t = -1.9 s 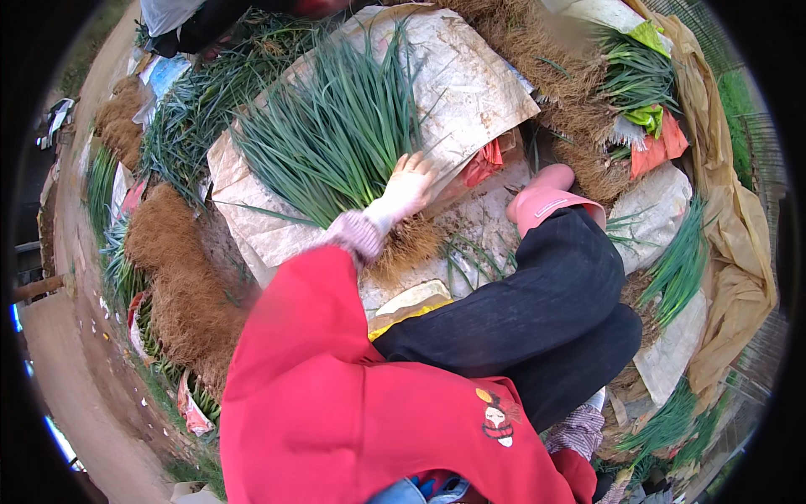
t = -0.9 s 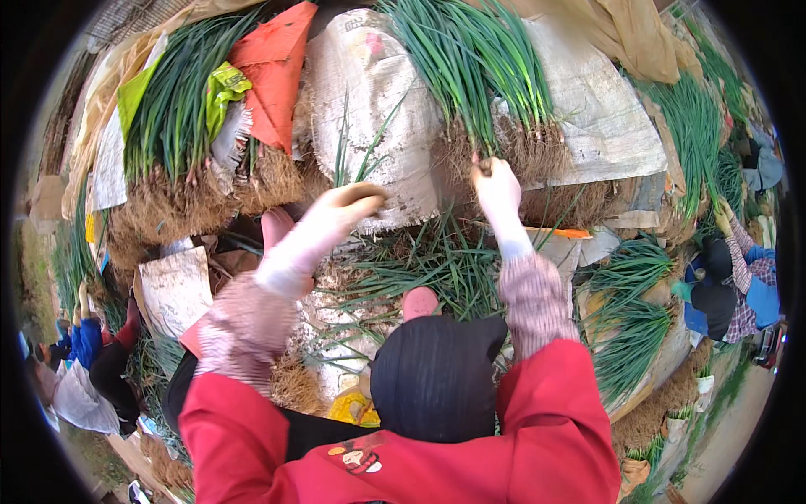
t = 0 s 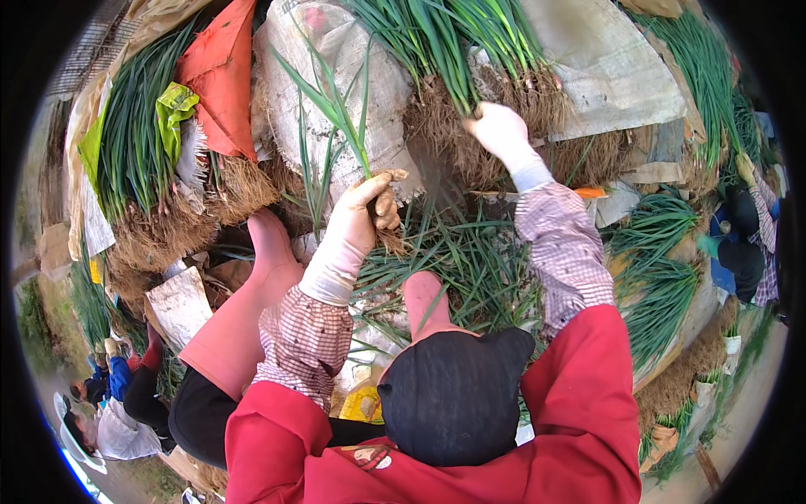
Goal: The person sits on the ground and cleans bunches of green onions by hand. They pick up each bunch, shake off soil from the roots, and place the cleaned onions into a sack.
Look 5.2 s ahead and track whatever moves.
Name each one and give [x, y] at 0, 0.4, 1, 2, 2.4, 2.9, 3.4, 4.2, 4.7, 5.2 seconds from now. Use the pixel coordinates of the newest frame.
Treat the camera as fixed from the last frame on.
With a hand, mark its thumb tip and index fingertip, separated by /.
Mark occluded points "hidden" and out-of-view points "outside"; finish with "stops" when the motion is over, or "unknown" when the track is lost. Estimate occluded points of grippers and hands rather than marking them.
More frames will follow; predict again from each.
large bunch of green onions: [355, 145] [398, 145] [380, 162] [373, 157] [352, 146] [367, 158] [332, 140] [329, 139] [379, 124] [388, 148]
left hand: [381, 173]/[398, 175] [416, 158]/[423, 152] [393, 185]/[392, 185] [362, 184]/[374, 190] [396, 168]/[408, 167] [390, 184]/[403, 193] [376, 164]/[385, 161] [367, 168]/[382, 164] [416, 155]/[426, 151] [414, 176]/[415, 176]
right hand: [470, 121]/[479, 120] [431, 181]/[440, 167] [436, 177]/[431, 178] [423, 168]/[416, 168] [464, 151]/[480, 148] [413, 161]/[415, 165] [404, 158]/[418, 155] [429, 92]/[450, 81] [440, 157]/[453, 154] [438, 161]/[449, 170]

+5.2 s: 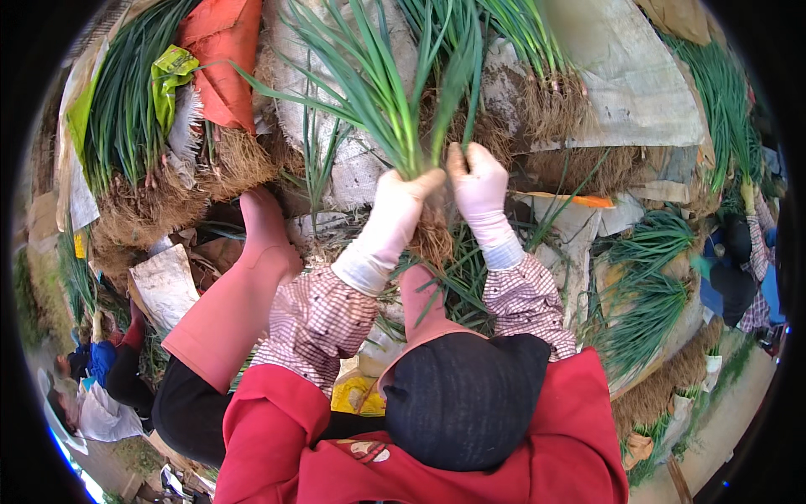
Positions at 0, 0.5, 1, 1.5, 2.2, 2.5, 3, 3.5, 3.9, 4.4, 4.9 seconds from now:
large bunch of green onions: [401, 132] [355, 124] [377, 141] [375, 136] [350, 148] [333, 146] [345, 112] [392, 125] [375, 130] [363, 114] [323, 138]
left hand: [427, 166]/[427, 165] [407, 158]/[415, 159] [400, 179]/[418, 183] [407, 171]/[418, 180] [389, 204]/[397, 209] [362, 199]/[376, 203] [392, 145]/[408, 146] [423, 168]/[433, 164] [414, 171]/[426, 165] [404, 161]/[409, 149] [357, 174]/[367, 178]
right hand: [451, 152]/[461, 162] [467, 124]/[477, 127] [449, 158]/[436, 157] [434, 193]/[441, 201] [452, 101]/[450, 107] [517, 204]/[516, 195] [466, 134]/[479, 131] [436, 134]/[436, 130] [472, 117]/[480, 119] [480, 164]/[484, 164] [495, 108]/[501, 107]

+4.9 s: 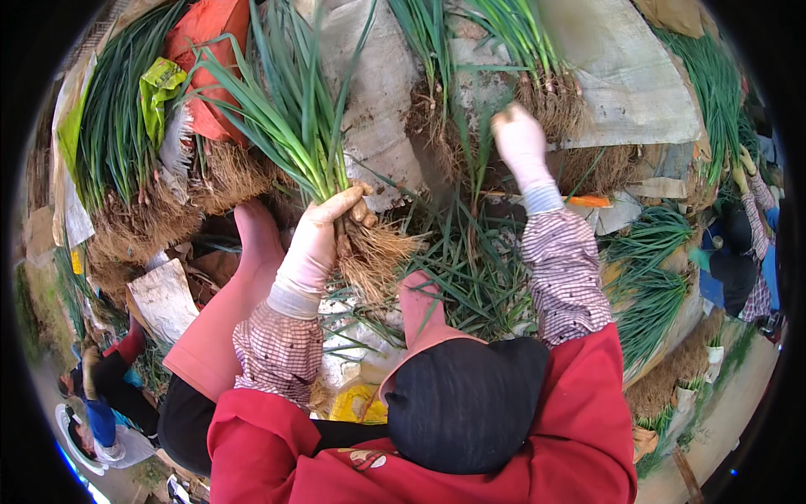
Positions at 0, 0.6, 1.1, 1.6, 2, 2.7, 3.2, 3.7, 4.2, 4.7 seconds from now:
large bunch of green onions: [317, 149] [315, 158] [315, 147] [346, 136] [349, 149] [339, 127] [329, 135] [324, 129] [342, 128] [337, 129]
left hand: [352, 184]/[363, 187] [350, 194]/[364, 191] [357, 188]/[372, 190] [386, 175]/[397, 172] [394, 195]/[398, 189] [376, 164]/[385, 158] [369, 175]/[375, 162] [365, 165]/[375, 159] [384, 184]/[392, 173] [366, 174]/[387, 161]
right hand: [490, 110]/[496, 109] [535, 204]/[532, 201] [429, 68]/[437, 70] [498, 237]/[506, 230] [390, 169]/[401, 172] [422, 151]/[433, 145] [439, 154]/[427, 158] [421, 158]/[431, 156] [454, 157]/[463, 159] [516, 110]/[525, 102]

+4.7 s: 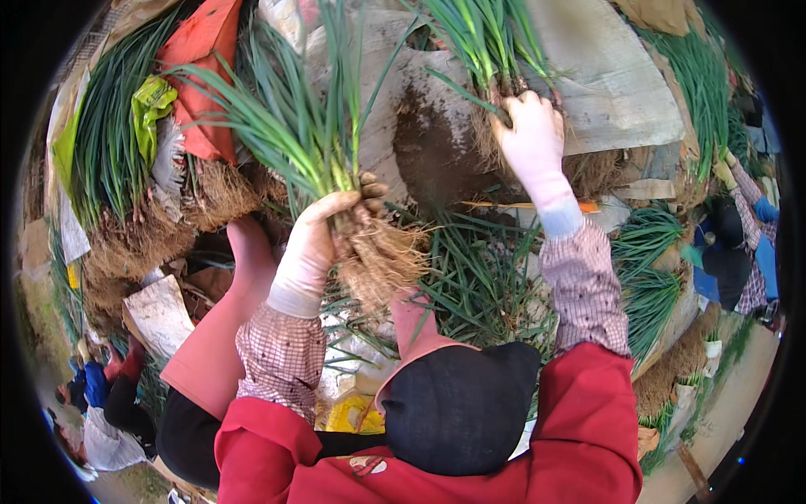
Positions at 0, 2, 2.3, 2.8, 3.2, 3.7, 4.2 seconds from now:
large bunch of green onions: [321, 149] [365, 168] [296, 162] [350, 154] [307, 163] [307, 162] [352, 148]
left hand: [351, 193]/[371, 178] [397, 220]/[412, 210] [328, 212]/[345, 183] [380, 194]/[398, 183] [347, 201]/[355, 190] [331, 208]/[349, 195] [369, 194]/[384, 189]
right hand: [500, 121]/[509, 112] [426, 182]/[416, 186] [451, 164]/[459, 145] [414, 190]/[420, 178] [439, 187]/[434, 189] [437, 214]/[444, 208] [390, 153]/[403, 157]

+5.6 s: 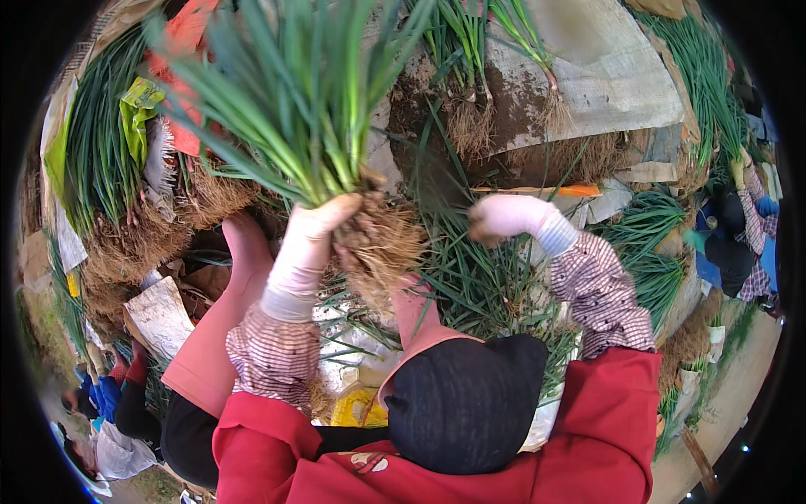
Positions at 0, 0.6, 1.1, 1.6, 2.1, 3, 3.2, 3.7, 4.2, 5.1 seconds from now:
large bunch of green onions: [315, 145] [353, 141] [345, 150] [347, 141] [378, 145] [357, 144] [321, 145] [326, 144] [334, 153] [339, 138]
left hand: [361, 195]/[372, 177] [391, 192]/[398, 175] [369, 207]/[385, 182] [367, 191]/[391, 158] [394, 203]/[410, 186] [382, 199]/[402, 182] [354, 196]/[368, 172] [352, 185]/[373, 162] [348, 204]/[375, 180] [361, 179]/[392, 154]
right hand: [465, 206]/[469, 200] [413, 146]/[423, 151] [409, 149]/[405, 151] [537, 96]/[549, 102] [425, 162]/[414, 160] [414, 159]/[413, 157] [434, 151]/[424, 150] [433, 146]/[441, 140] [395, 146]/[386, 152] [446, 169]/[452, 158]

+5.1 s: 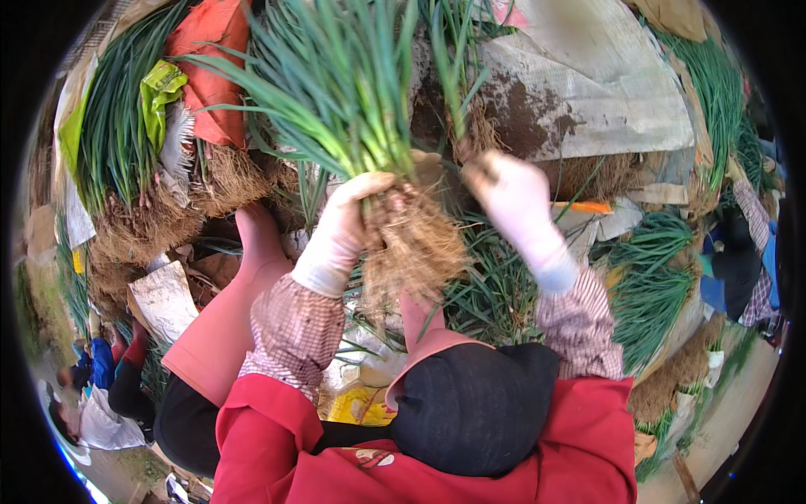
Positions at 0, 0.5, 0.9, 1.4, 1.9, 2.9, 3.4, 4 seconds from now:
large bunch of green onions: [369, 136] [354, 142] [367, 52] [78, 381] [142, 427] hidden hidden hidden
small bunch of green onions: hidden [440, 80] [440, 80] [440, 80] [440, 80] [440, 80] [439, 57] [302, 129]
left hand: [388, 179]/[419, 157] [356, 189]/[394, 175] [405, 57]/[444, 42] unknown
right hand: [468, 177]/[474, 166] [518, 166]/[506, 154] [580, 195]/[545, 134] [584, 244]/[582, 249] [383, 268]/[387, 262] [510, 238]/[512, 228] [456, 136]/[460, 131] [446, 229]/[449, 228]

